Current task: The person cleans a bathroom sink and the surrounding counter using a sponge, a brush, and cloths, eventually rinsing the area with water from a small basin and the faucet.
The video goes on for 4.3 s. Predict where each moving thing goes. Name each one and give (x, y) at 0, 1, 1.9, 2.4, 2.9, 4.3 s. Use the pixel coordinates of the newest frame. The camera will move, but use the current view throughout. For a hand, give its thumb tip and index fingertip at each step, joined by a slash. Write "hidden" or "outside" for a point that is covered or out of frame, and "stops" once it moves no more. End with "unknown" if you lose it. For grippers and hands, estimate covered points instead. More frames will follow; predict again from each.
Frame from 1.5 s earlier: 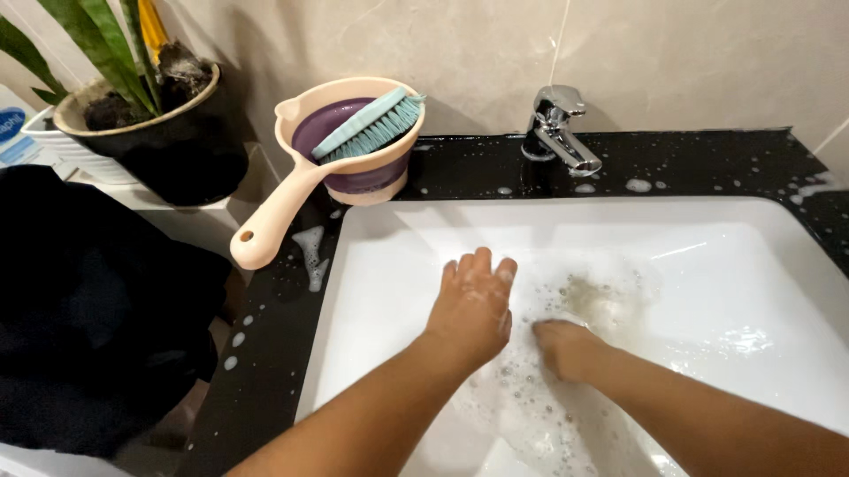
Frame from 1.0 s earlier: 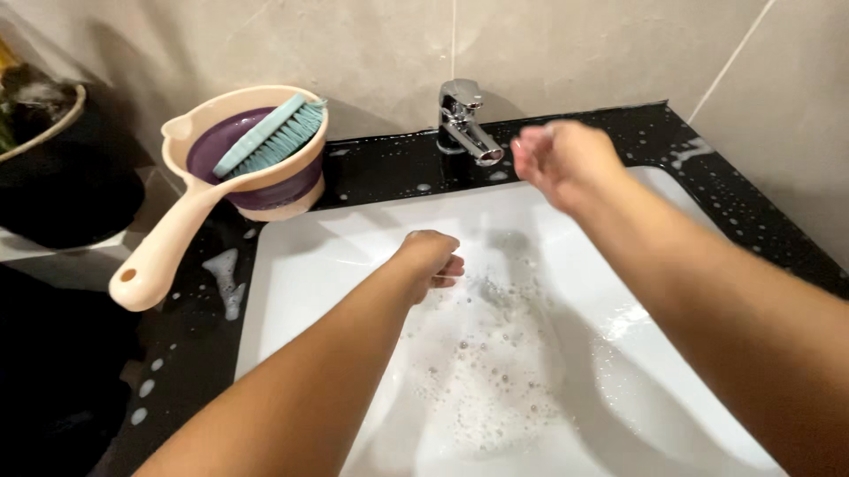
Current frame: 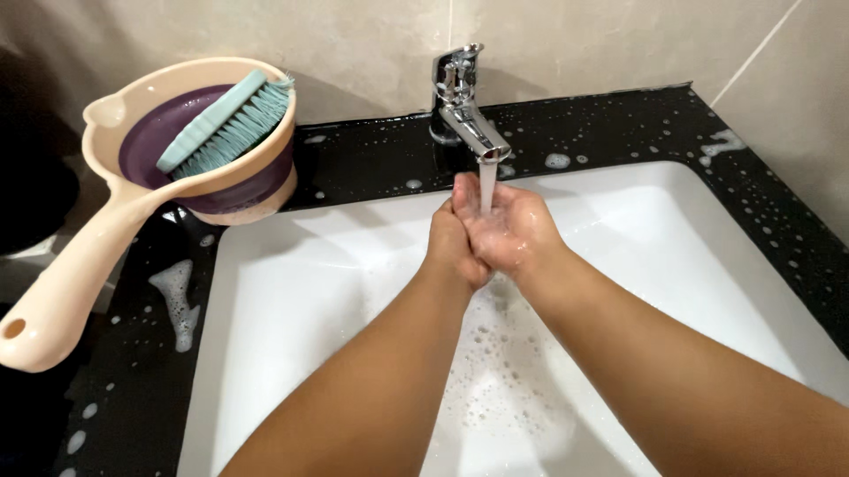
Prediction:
light blue scrub brush: (227, 125) (227, 125) (255, 108) outside (126, 86) (370, 137)
yellow and green sponge: hidden hidden hidden (186, 144) (230, 165) (397, 109)
left hand: (461, 186)/(480, 182) (466, 187)/(473, 178) (218, 149)/(213, 101) outside (117, 86)/(77, 69) (374, 103)/(315, 105)
right hand: (489, 189)/(471, 176) (495, 170)/(479, 166) (329, 192)/(317, 201) (221, 131)/(219, 122) (264, 188)/(276, 170) (390, 146)/(396, 141)

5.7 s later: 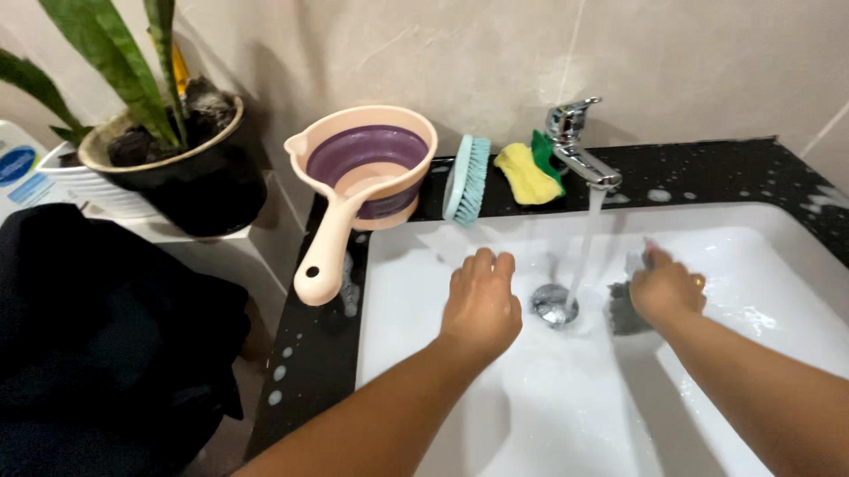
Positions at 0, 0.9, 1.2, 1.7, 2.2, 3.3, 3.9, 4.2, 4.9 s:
pink and gray cloth: (634, 297) (529, 289) (551, 299) (577, 312) (690, 303) (488, 323) (758, 475) outside (831, 304)
left hand: (502, 299)/(507, 275) (465, 310)/(458, 281) (495, 328)/(487, 288) (476, 330)/(470, 292) (565, 421)/(567, 378) (454, 331)/(430, 302) (543, 379)/(530, 340) outside (833, 311)/(794, 268)
right hand: (625, 283)/(635, 256) (521, 303)/(531, 290) (510, 313)/(506, 293) (582, 324)/(590, 324) (680, 354)/(669, 308) (500, 349)/(494, 316) (779, 460)/(730, 442) outside outside

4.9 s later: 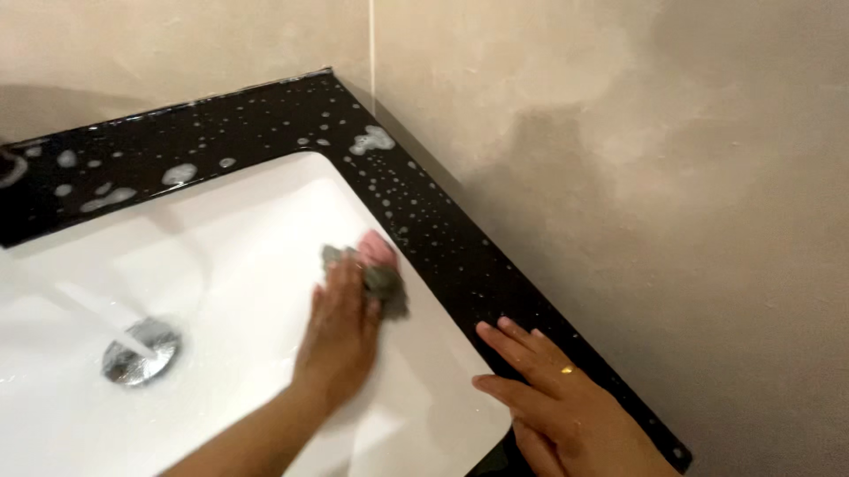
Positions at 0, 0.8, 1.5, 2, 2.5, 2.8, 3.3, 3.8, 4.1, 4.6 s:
peach and purple water dipper: outside outside outside outside outside (138, 353) (204, 303) (114, 317) (160, 317) (188, 295)
pink and gray cloth: (371, 274) outside (91, 319) (106, 312) (19, 304) (23, 293) (65, 311) (140, 345) (109, 316) (137, 310)
left hand: (367, 284)/(341, 242) outside (106, 261)/(125, 259) outside unknown
right hand: (514, 413)/(483, 380) (507, 435)/(485, 407) (104, 267)/(132, 283) (152, 287)/(146, 288) (82, 237)/(80, 259) (72, 230)/(58, 236) (101, 217)/(93, 239) (176, 281)/(170, 303) (152, 248)/(155, 250) (195, 271)/(192, 265)

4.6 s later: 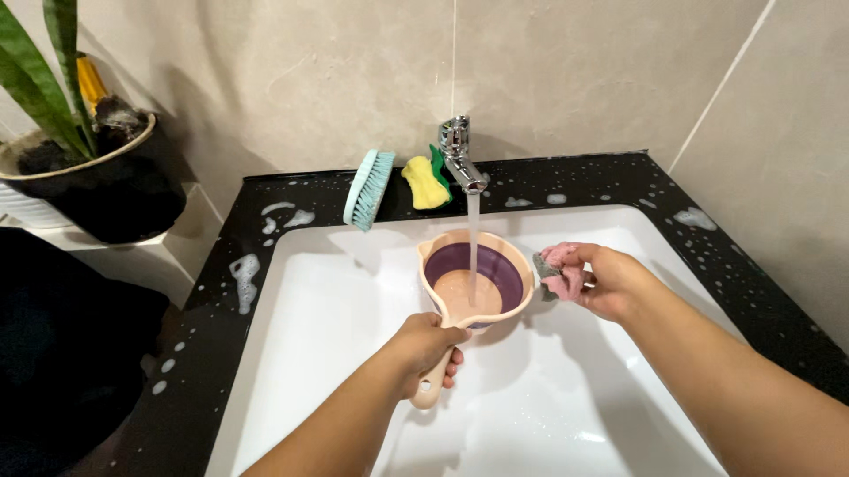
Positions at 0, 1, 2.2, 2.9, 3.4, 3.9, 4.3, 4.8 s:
peach and purple water dipper: (474, 282) (476, 285) (464, 287) (453, 277) (454, 288) (461, 300) (465, 301) (461, 293)
pink and gray cloth: (560, 272) (571, 290) (575, 430) (502, 400) (502, 400) (549, 410) (591, 424) (665, 435)
left hand: (466, 335)/(462, 339) (467, 334)/(460, 342) (454, 336)/(450, 340) (426, 324)/(420, 331) (429, 334)/(424, 340) (441, 359)/(428, 356) (443, 362)/(412, 342) (574, 331)/(573, 342)
right hand: (565, 261)/(551, 257) (582, 288)/(569, 270) (568, 372)/(557, 352) (475, 352)/(475, 342) (498, 352)/(485, 333) (555, 371)/(545, 357) (604, 389)/(608, 370) (678, 361)/(634, 320)

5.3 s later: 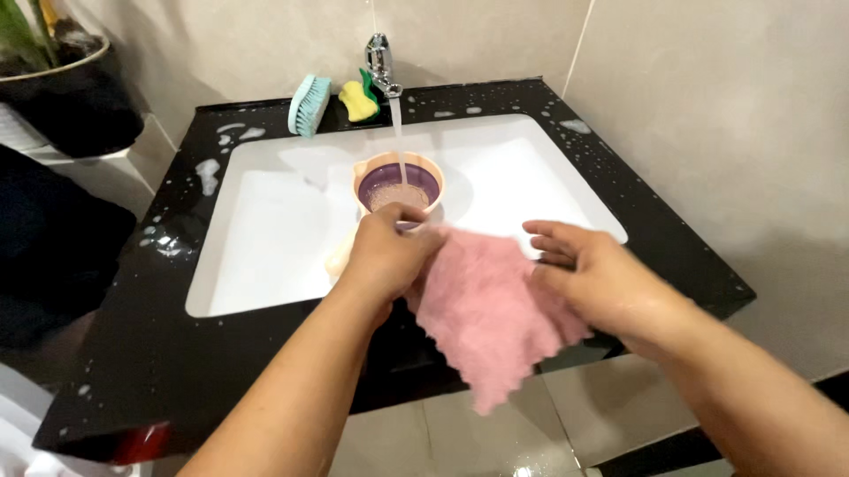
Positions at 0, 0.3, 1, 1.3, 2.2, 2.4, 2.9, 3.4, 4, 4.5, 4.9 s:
pink and gray cloth: (488, 311) (520, 324) (658, 300) (529, 334) (131, 410) (262, 427) (652, 333) (678, 234) (534, 137) (398, 159) (396, 200)
chrome faucet lever: (377, 46) (377, 46) (377, 46) (377, 46) (377, 46) (377, 46) (377, 46) (377, 46) (404, 56) (382, 69) (382, 69)
left hand: (440, 232)/(422, 217) (392, 280)/(378, 261) (454, 303)/(428, 278) (316, 314)/(309, 288) (28, 342)/(29, 303) (161, 311)/(159, 277) (429, 291)/(405, 267) (454, 271)/(425, 253) (409, 66)/(401, 40) (385, 170)/(387, 158) (393, 188)/(401, 195)
right hand: (531, 279)/(526, 245) (450, 343)/(439, 288) (630, 300)/(612, 252) (494, 324)/(488, 266) outside/(86, 474) (316, 451)/(246, 454) (653, 368)/(591, 350) (645, 205)/(638, 177) (565, 119)/(545, 146) (423, 181)/(420, 179) (413, 197)/(419, 185)

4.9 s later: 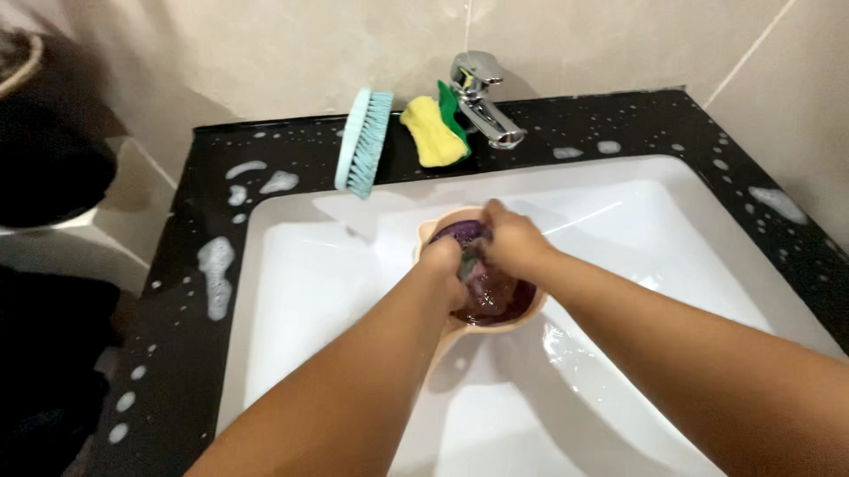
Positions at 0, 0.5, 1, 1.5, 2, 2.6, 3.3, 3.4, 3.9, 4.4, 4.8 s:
yellow and green sponge: (436, 129) (436, 129) (406, 113) (394, 113) (394, 113) (394, 113) (394, 113) (418, 120) (413, 110) (417, 125) (417, 125)
pink and gray cloth: (478, 272) (512, 219) (454, 103) (512, 88) (437, 63) (466, 163) (444, 118) (477, 151) (503, 111) (638, 116) (774, 226)
left hand: (463, 241)/(470, 245) (473, 177)/(466, 196) (441, 155)/(434, 142) (445, 101)/(466, 99) (434, 103)/(460, 105) (451, 124)/(462, 137) (431, 100)/(430, 111) (458, 120)/(455, 130) (425, 105)/(428, 101) (478, 172)/(485, 148) (571, 245)/(583, 224)
right hand: (483, 242)/(488, 221) (511, 188)/(513, 197) (447, 136)/(439, 129) (531, 54)/(518, 41) (466, 40)/(446, 54) (471, 157)/(459, 140) (517, 147)/(509, 131) (512, 155)/(507, 133) (506, 126)/(506, 104) (598, 111)/(623, 91) (728, 211)/(759, 183)

